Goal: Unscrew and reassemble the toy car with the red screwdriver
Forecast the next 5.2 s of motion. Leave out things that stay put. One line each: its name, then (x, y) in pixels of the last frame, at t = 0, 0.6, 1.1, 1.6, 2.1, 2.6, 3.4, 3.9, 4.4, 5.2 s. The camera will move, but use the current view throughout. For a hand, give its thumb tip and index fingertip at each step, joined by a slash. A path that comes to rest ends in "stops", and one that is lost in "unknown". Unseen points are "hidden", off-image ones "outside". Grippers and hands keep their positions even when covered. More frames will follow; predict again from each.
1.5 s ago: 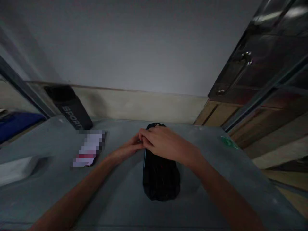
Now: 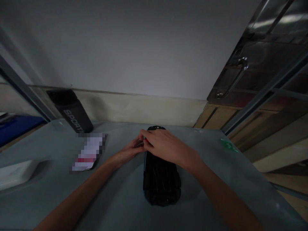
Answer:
small red screwdriver: (144, 141) (144, 140) (144, 139) (149, 137) (179, 153) hidden hidden hidden hidden hidden
left hand: (148, 150)/(151, 138) (148, 150)/(150, 138) (148, 150)/(150, 137) (148, 150)/(150, 136) (148, 148)/(150, 133) (139, 140)/(142, 132) (138, 142)/(143, 141) stops
right hand: (145, 141)/(142, 141) (143, 141)/(143, 142) (144, 139)/(146, 142) (145, 139)/(146, 140) (175, 141)/(179, 151) (170, 142)/(170, 142) (171, 139)/(170, 139) stops

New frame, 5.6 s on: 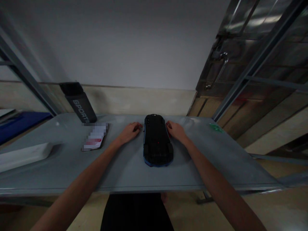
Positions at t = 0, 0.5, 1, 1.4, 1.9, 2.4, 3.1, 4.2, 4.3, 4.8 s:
left hand: (139, 130)/(142, 128) (138, 130)/(142, 128) (138, 130)/(142, 128) (138, 130)/(142, 128) (138, 130)/(142, 128) (139, 129)/(142, 127) (147, 131)/(147, 120) (147, 133)/(147, 120) stops
right hand: (166, 125)/(166, 126) (166, 125)/(166, 126) (167, 125)/(166, 127) (166, 125)/(166, 126) (166, 125)/(166, 127) (166, 126)/(165, 127) (167, 132)/(165, 131) (172, 118)/(174, 113) (171, 121)/(172, 114) (171, 122)/(169, 116)

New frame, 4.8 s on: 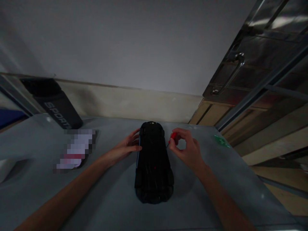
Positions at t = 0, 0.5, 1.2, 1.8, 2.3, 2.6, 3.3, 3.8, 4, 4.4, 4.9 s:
right hand: (172, 139)/(171, 133) (170, 139)/(169, 133) (171, 139)/(166, 132) (170, 138)/(166, 132) (170, 141)/(164, 133) (170, 138)/(166, 131) (171, 140)/(166, 132) (169, 140)/(164, 133) (170, 139)/(166, 132) stops

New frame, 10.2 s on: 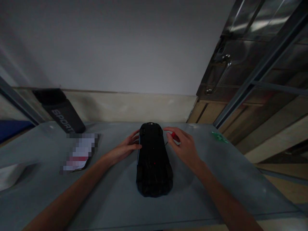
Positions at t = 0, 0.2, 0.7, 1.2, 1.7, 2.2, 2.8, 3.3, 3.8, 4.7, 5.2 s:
small red screwdriver: (173, 136) (172, 135) (172, 136) (172, 134) (171, 135) (171, 134) (171, 136) (172, 134) (174, 134) (173, 134) (165, 133)
right hand: (169, 134)/(162, 131) (170, 135)/(162, 130) (167, 134)/(162, 130) (168, 133)/(163, 130) (167, 135)/(161, 130) (168, 135)/(161, 127) (168, 134)/(161, 131) (169, 134)/(163, 130) (168, 133)/(164, 131) (169, 136)/(165, 129) (159, 132)/(160, 135)

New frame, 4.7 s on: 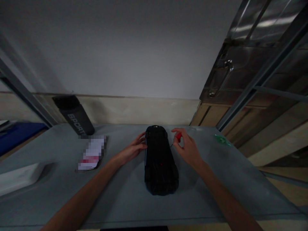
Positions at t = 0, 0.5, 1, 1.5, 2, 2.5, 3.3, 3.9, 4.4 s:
small red screwdriver: (178, 137) (171, 137) (151, 138) (149, 140) (145, 137) (144, 137) (146, 139) hidden hidden
left hand: (146, 148)/(149, 133) (147, 147)/(149, 133) (146, 146)/(148, 133) (146, 147)/(147, 134) (147, 146)/(149, 135) (146, 146)/(149, 136) (146, 146)/(148, 140) (146, 146)/(148, 138) (145, 146)/(147, 137)
right hand: (175, 139)/(171, 133) (166, 136)/(167, 138) (146, 139)/(148, 141) (146, 141)/(146, 143) (144, 138)/(143, 139) (145, 138)/(143, 138) (145, 140)/(144, 140) (146, 142)/(142, 140) (143, 140)/(142, 139)

